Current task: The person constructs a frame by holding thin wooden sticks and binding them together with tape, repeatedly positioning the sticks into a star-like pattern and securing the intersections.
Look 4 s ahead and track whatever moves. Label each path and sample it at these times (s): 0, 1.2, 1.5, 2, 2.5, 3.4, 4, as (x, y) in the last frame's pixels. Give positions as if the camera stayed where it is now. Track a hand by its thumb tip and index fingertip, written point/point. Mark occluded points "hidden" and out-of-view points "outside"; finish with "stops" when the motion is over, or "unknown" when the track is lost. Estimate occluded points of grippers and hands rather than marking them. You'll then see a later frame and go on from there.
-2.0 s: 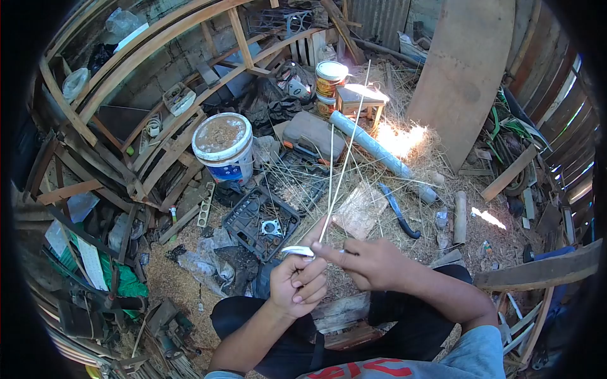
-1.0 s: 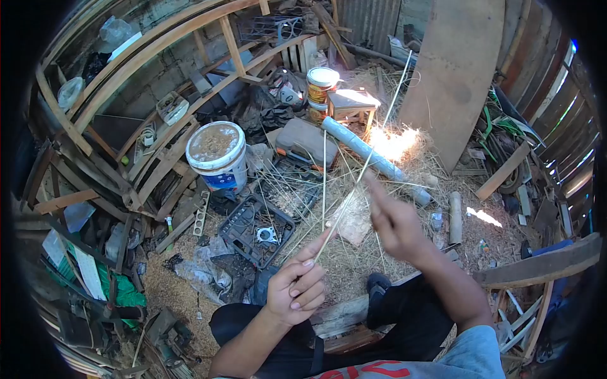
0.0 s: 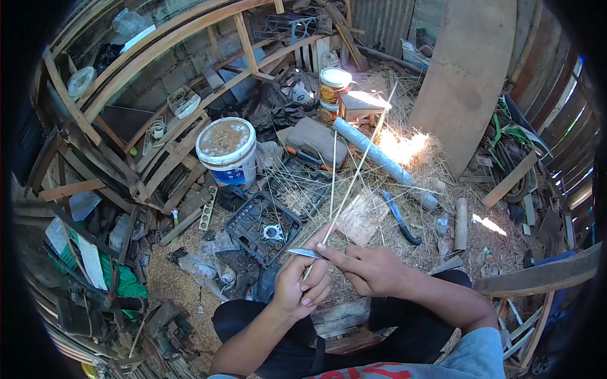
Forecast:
thin bamboo stick: (355, 180) (361, 161) (367, 162) (379, 176) (397, 183) (319, 240) (324, 249)
small carving knife: (316, 255) (326, 239) (335, 216) (380, 164) (431, 139) (319, 237) (422, 175)
left hand: (312, 256)/(330, 228) (310, 257)/(328, 229) (315, 261)/(333, 230) (312, 267)/(335, 239) (312, 274)/(339, 251) (315, 247)/(328, 244) (319, 258)/(332, 242)
right hand: (348, 271)/(322, 248) (354, 254)/(327, 231) (363, 237)/(343, 211) (402, 192)/(390, 160) (437, 161)/(434, 134) (350, 252)/(322, 231) (422, 171)/(422, 160)

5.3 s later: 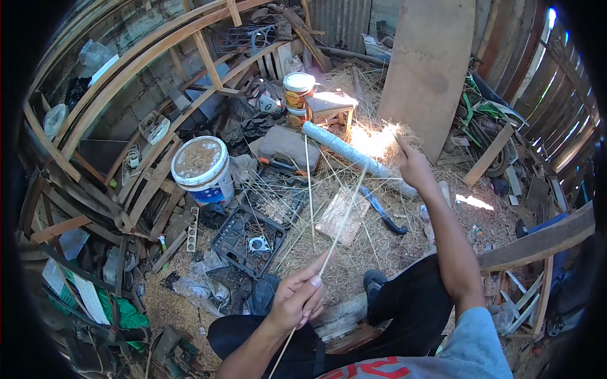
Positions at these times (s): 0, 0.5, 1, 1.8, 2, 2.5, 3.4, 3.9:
thin bamboo stick: (324, 265) (298, 248) (317, 265) (300, 249) (302, 258) (306, 259) (300, 258) (306, 255)
small carving knife: (399, 147) (293, 260) (354, 169) (295, 261) (302, 245) (357, 176) (353, 181) (311, 229)
left hand: (319, 278)/(331, 253) (293, 264)/(300, 239) (314, 278)/(321, 250) (293, 266)/(298, 236) (298, 268)/(305, 238) (302, 269)/(309, 234) (296, 265)/(304, 233) (299, 270)/(309, 238)
right hand: (399, 155)/(397, 139) (322, 273)/(293, 253) (364, 186)/(353, 159) (325, 274)/(296, 253) (330, 260)/(301, 238) (363, 195)/(353, 166) (358, 202)/(350, 170) (336, 244)/(313, 218)

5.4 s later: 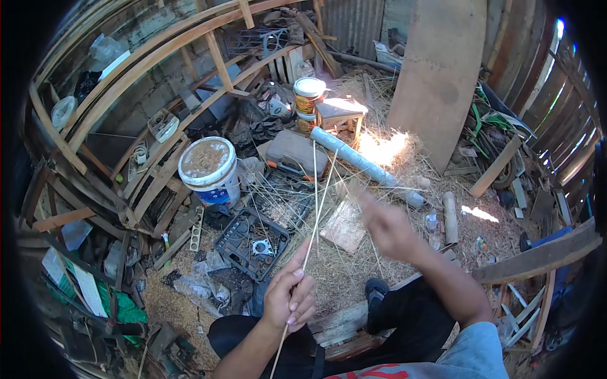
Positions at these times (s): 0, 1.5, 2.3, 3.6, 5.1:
thin bamboo stick: (306, 260) (321, 266) (332, 268) (309, 264) (321, 266)
small carving knife: (357, 197) (409, 152) (400, 157) (310, 259) (343, 191)
left hand: (299, 274)/(309, 242) (316, 284)/(322, 252) (323, 293)/(329, 258) (306, 273)/(312, 244) (315, 284)/(326, 256)
right hand: (361, 221)/(353, 187) (409, 165)/(405, 144) (403, 166)/(400, 148) (342, 269)/(313, 249) (363, 214)/(351, 184)

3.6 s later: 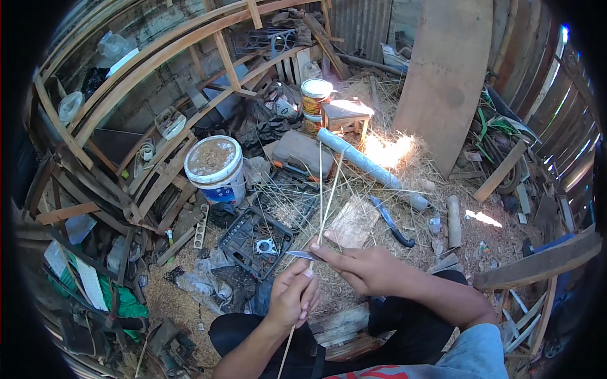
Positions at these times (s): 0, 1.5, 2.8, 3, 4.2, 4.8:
thin bamboo stick: (312, 262) (324, 264) (318, 263) (323, 264) (322, 267) (312, 265)
small carving knife: (314, 257) (347, 191) (329, 223) (345, 197) (347, 191) (310, 270)
left hand: (309, 271)/(316, 243) (318, 282)/(329, 255) (314, 276)/(323, 249) (318, 279)/(327, 252) (317, 280)/(327, 252) (305, 271)/(316, 249)
right hand: (345, 268)/(317, 247) (367, 214)/(356, 184) (357, 242)/(336, 215) (367, 219)/(352, 189) (368, 215)/(354, 188) (339, 281)/(313, 261)

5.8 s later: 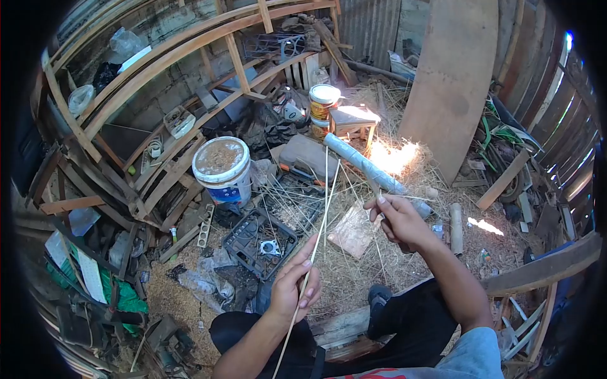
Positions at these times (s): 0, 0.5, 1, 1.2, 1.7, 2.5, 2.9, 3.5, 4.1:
thin bamboo stick: (310, 265) (305, 268) (312, 266) (320, 268) (284, 240) (257, 183) (264, 187) (265, 210) (275, 194)
small carving knife: (377, 193) (367, 203) (320, 246) (360, 193) (378, 191) (357, 198) (338, 202) (322, 204) (335, 202)
left hand: (308, 264)/(316, 237) (304, 260)/(312, 235) (310, 266)/(321, 242) (314, 274)/(332, 248) (279, 221)/(292, 214) (260, 188)/(269, 184) (264, 187)/(279, 185) (270, 211)/(271, 197) (281, 211)/(281, 192)
right hand: (379, 201)/(368, 205) (374, 219)/(368, 200) (345, 267)/(323, 240) (372, 218)/(362, 186) (367, 206)/(378, 208) (341, 210)/(353, 214) (327, 205)/(341, 211) (300, 212)/(302, 199) (319, 208)/(317, 214)

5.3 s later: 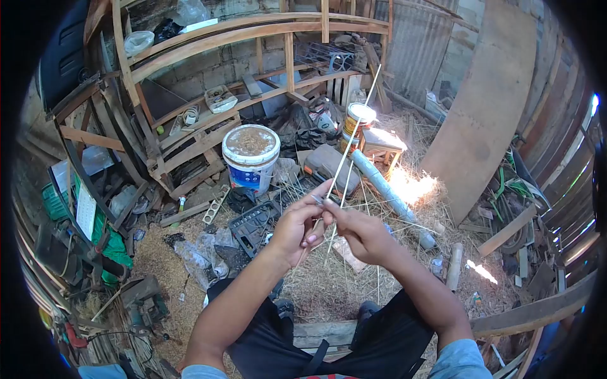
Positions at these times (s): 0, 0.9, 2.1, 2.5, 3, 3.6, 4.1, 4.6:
thin bamboo stick: (336, 176) (358, 170) (349, 189) (351, 192) (344, 190) (374, 202) (343, 191) (352, 202)
small carving knife: (324, 204) (349, 185) (341, 197) (360, 179) (331, 204) (448, 177) (323, 216) (401, 179)
left hand: (320, 207)/(329, 184) (322, 219)/(335, 198) (317, 231)/(333, 208) (317, 235)/(331, 213) (316, 228)/(329, 208) (308, 253)/(326, 237) (322, 223)/(333, 199) (329, 234)/(342, 212)
right hand: (347, 227)/(331, 198) (366, 207)/(352, 180) (355, 225)/(342, 196) (369, 207)/(360, 175) (349, 227)/(334, 199) (447, 173)/(452, 161) (347, 241)/(331, 211) (397, 187)/(402, 166)

